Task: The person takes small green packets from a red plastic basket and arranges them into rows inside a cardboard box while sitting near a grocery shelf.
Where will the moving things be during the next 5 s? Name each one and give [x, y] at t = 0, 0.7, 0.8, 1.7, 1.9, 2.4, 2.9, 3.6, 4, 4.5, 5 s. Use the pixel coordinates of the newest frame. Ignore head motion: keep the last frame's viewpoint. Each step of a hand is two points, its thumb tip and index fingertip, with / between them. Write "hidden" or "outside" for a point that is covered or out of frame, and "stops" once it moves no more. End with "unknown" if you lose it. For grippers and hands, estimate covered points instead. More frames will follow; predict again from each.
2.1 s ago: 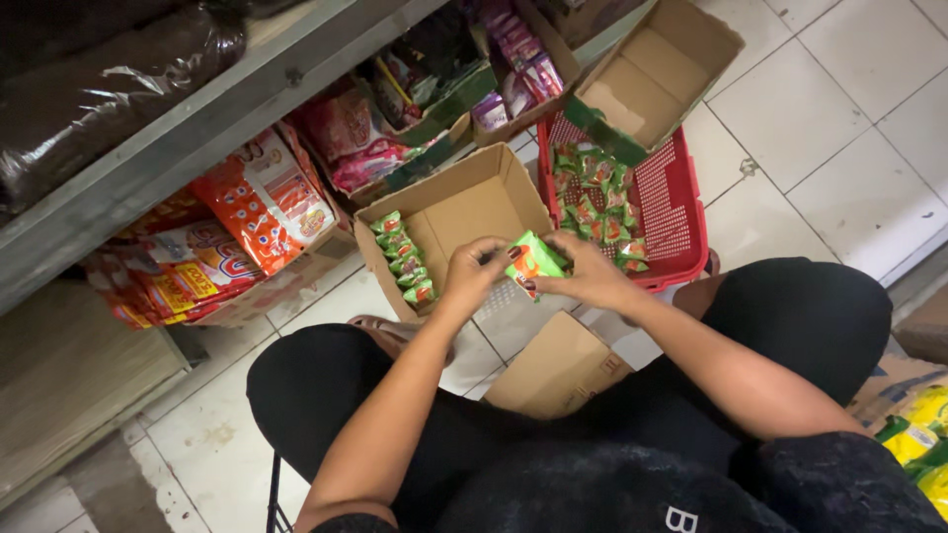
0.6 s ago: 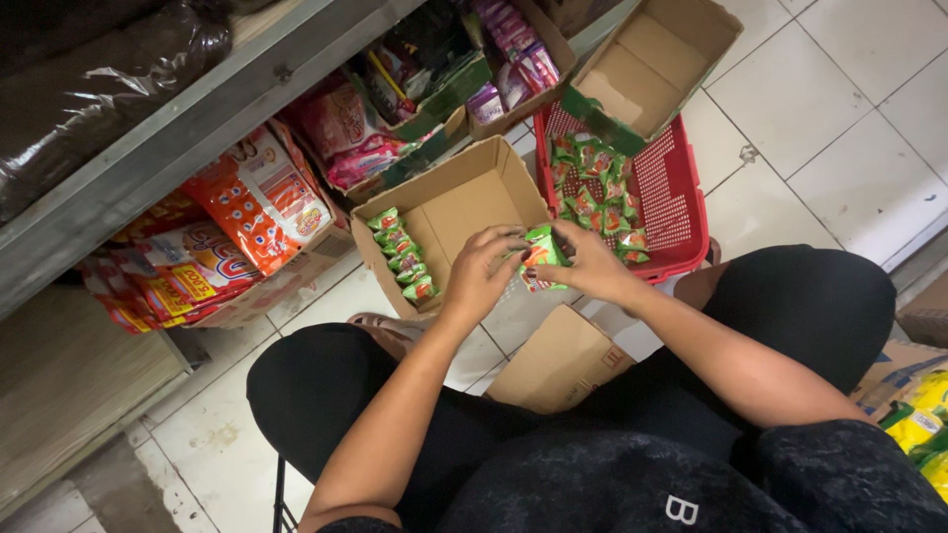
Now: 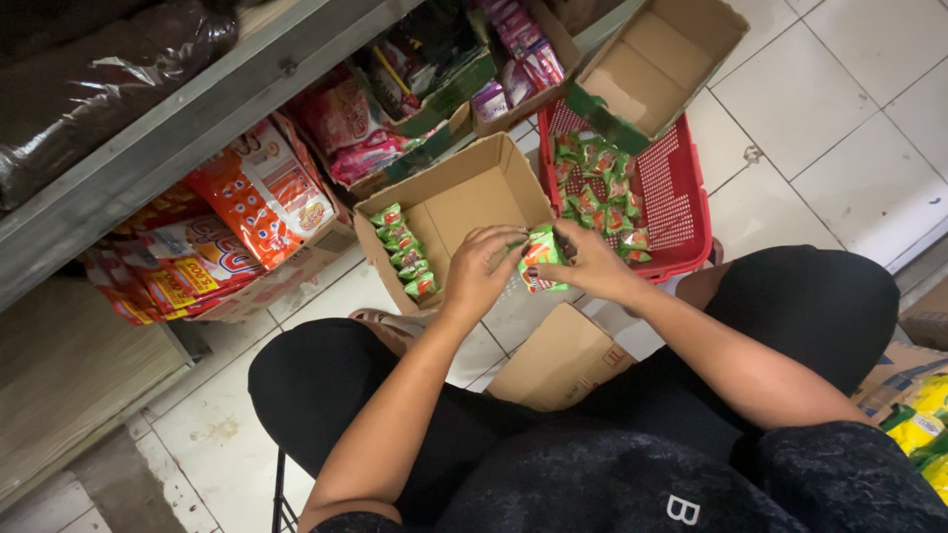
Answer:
small stack of green packets: [541, 258] [538, 264] [539, 264] [535, 271] [531, 265] [489, 203] [420, 194] [426, 190] [418, 209] stops
left hand: [520, 252]/[523, 237] [519, 251]/[518, 240] [520, 251]/[518, 241] [518, 249]/[506, 229] [520, 245]/[505, 221] [517, 280]/[481, 235] [481, 261]/[437, 233] [481, 259]/[430, 239] [479, 261]/[441, 230] [520, 259]/[489, 210] [538, 263]/[511, 211]
right hand: [537, 272]/[539, 234] [534, 276]/[532, 237] [533, 277]/[531, 237] [539, 289]/[525, 246] [537, 278]/[528, 239] [505, 212]/[507, 181] [437, 207]/[438, 176] [431, 210]/[445, 169] [456, 217]/[455, 180] [520, 251]/[506, 213] [593, 227]/[598, 194]

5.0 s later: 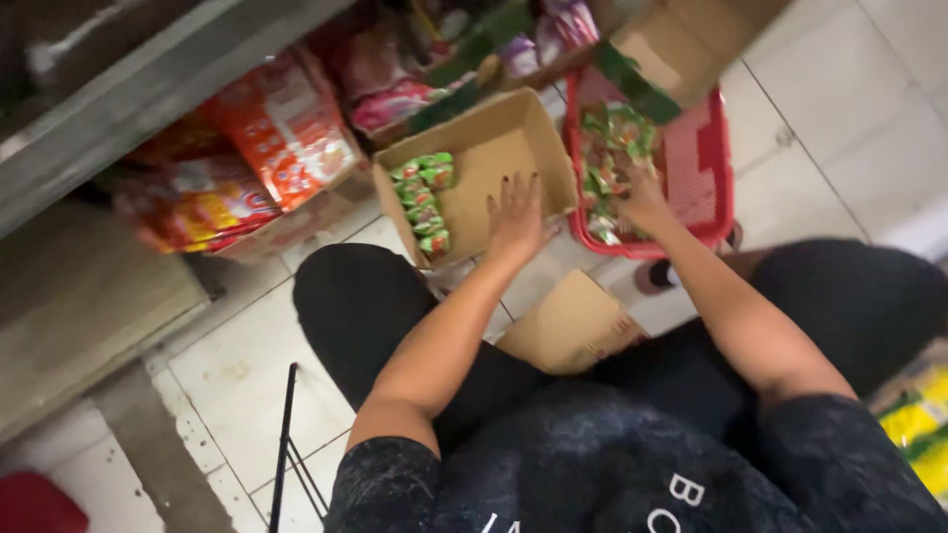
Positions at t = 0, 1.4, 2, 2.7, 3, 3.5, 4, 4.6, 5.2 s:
bunch of green packets: hidden [600, 192] [604, 184] [609, 183] [619, 183] [487, 174] [456, 158] [469, 147] [391, 146]
small green packet: hidden hidden hidden hidden hidden [490, 134] [476, 106] [498, 85] [495, 87]
left hand: [556, 230]/[533, 174] [571, 225]/[552, 174] [572, 221]/[557, 177] [573, 226]/[559, 183] [582, 218]/[557, 174] [491, 164]/[483, 156] [448, 148]/[451, 138] [478, 157]/[454, 131] [389, 150]/[377, 121]
right hand: [612, 199]/[620, 166] [578, 216]/[590, 168] [580, 212]/[591, 183] [611, 181]/[624, 161] [633, 183]/[634, 161] [498, 186]/[486, 149] [479, 153]/[473, 106] [501, 156]/[495, 87] [516, 105]/[509, 74]

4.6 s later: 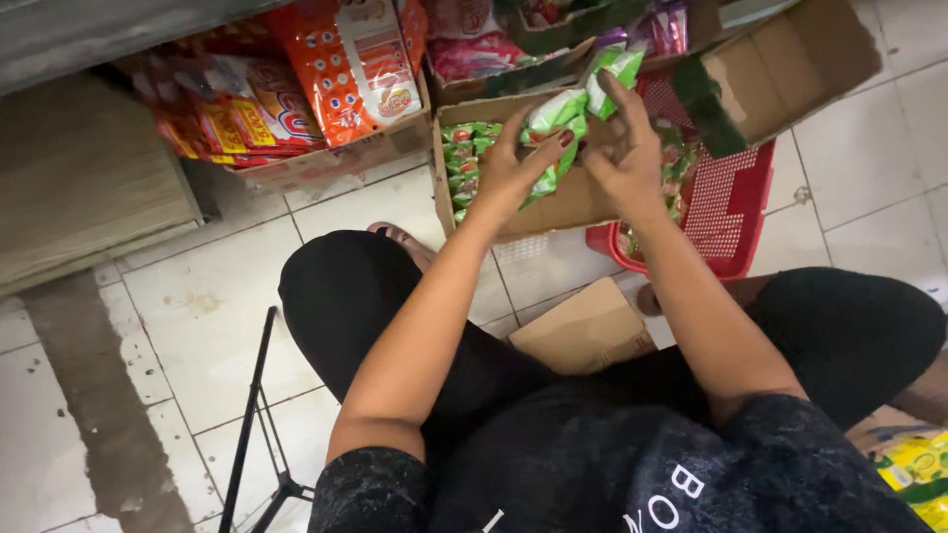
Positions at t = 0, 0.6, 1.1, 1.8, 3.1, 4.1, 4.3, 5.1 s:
bunch of green packets: [555, 133] [484, 110] [446, 95] [459, 102] [464, 103] [465, 105] [467, 104] [510, 129]
left hand: [559, 146]/[532, 110] [481, 114]/[465, 76] [438, 90]/[423, 68] [454, 103]/[445, 73] [462, 99]/[452, 73] [463, 100]/[449, 71] [465, 98]/[453, 71] [511, 122]/[509, 108]
right hand: [590, 153]/[609, 76] [619, 101]/[618, 65] [493, 204]/[487, 171] [463, 217]/[464, 189] [461, 177]/[468, 146] [468, 144]/[478, 113] [471, 155]/[480, 119] [548, 141]/[554, 110]

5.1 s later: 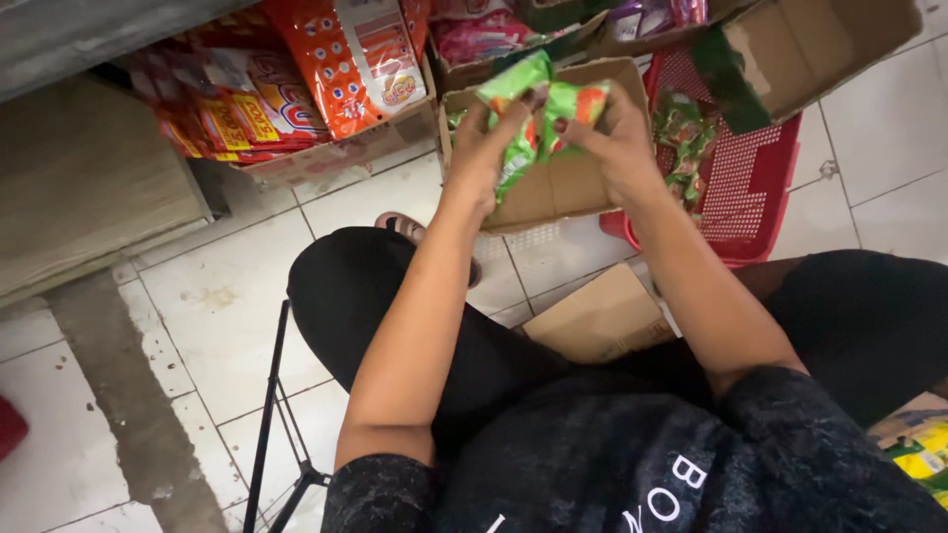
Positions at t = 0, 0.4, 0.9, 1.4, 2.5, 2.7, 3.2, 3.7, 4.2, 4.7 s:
bunch of green packets: [521, 114] [469, 82] [477, 81] [491, 85] [531, 170] [519, 169] [517, 163] [517, 167] [514, 167] [551, 182]
small green packet: [575, 113] [547, 154] [517, 161] hidden hidden hidden hidden hidden hidden hidden
left hand: [523, 107]/[520, 91] [462, 71]/[469, 58] [468, 69]/[478, 60] [486, 73]/[497, 61] [544, 151]/[526, 127] [526, 127]/[506, 101] [515, 104]/[498, 91] [514, 109]/[501, 96] [515, 114]/[502, 104] [552, 132]/[543, 121]
right hand: [562, 126]/[567, 92] [548, 154]/[544, 136] [507, 172]/[518, 147] [489, 167]/[494, 122] [556, 163]/[550, 132] [543, 160]/[546, 136] [486, 174]/[491, 132] [517, 174]/[522, 138] [524, 178]/[532, 164] [576, 183]/[579, 126]

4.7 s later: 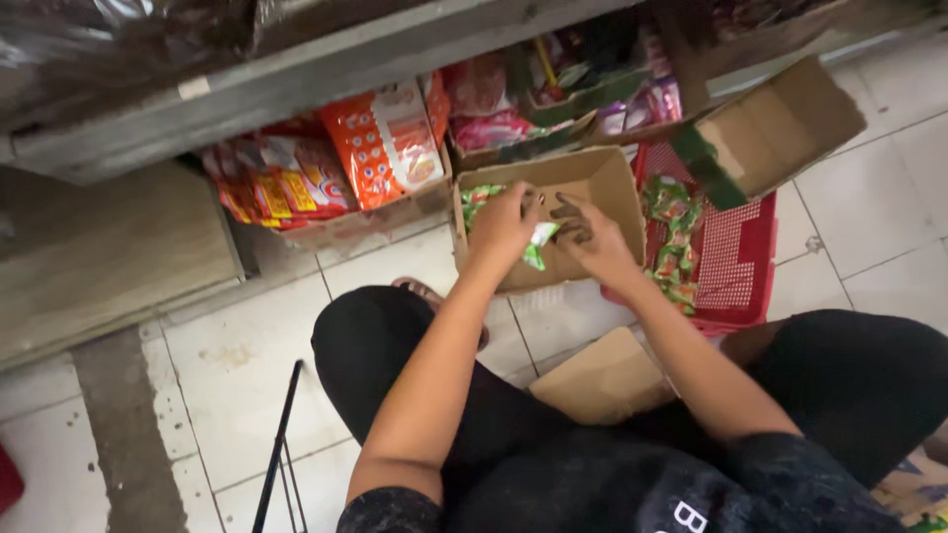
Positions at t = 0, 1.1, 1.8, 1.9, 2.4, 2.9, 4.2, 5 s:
bunch of green packets: [539, 241] [588, 222] [561, 218] [554, 220] [489, 248] [498, 252] [490, 259] [490, 259]
handful of green packets: hidden hidden hidden hidden hidden hidden [639, 277] [610, 272]
left hand: [538, 200]/[531, 191] [566, 212]/[569, 214] [545, 233]/[538, 214] [536, 231]/[530, 211] [491, 191]/[468, 187] [492, 186]/[466, 185] [633, 321]/[651, 277] [615, 340]/[624, 295]
right hand: [562, 243]/[561, 195] [590, 235]/[602, 218] [576, 236]/[578, 202] [566, 236]/[568, 209] [499, 256]/[497, 238] [506, 262]/[505, 240] [629, 291]/[653, 270] [606, 270]/[608, 264]

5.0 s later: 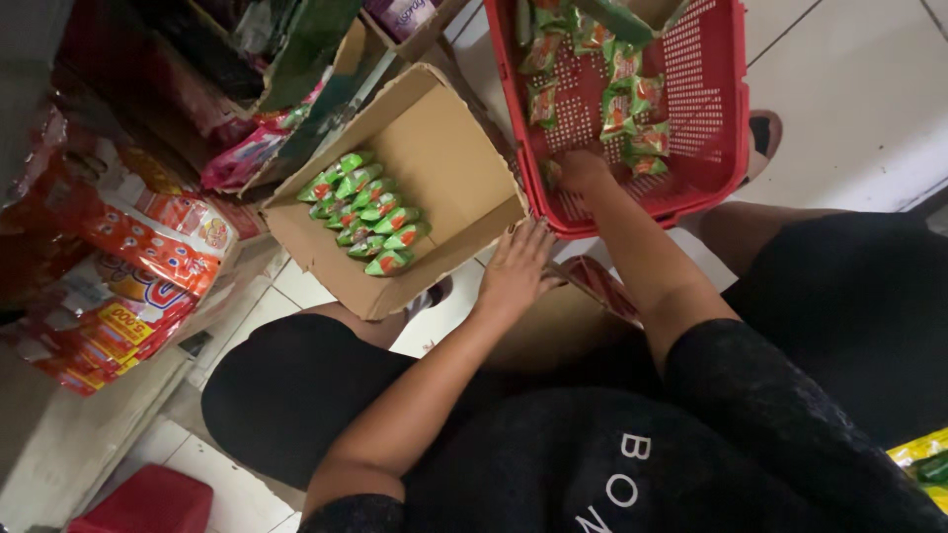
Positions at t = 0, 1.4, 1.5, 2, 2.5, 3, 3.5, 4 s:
handful of green packets: [554, 172] [489, 274] [469, 270] [493, 245] [490, 246] [460, 226] [429, 241] [452, 177]
left hand: [556, 281]/[548, 228] [463, 299]/[455, 242] [460, 284]/[464, 242] [472, 260]/[478, 230] [488, 264]/[474, 228] [448, 242]/[426, 211] [438, 266]/[389, 224] [428, 191]/[414, 171]
right hand: [547, 173]/[550, 161] [497, 297]/[475, 233] [471, 296]/[457, 241] [488, 274]/[484, 225] [478, 262]/[468, 222] [471, 243]/[456, 192] [456, 264]/[426, 193] [465, 184]/[456, 149]

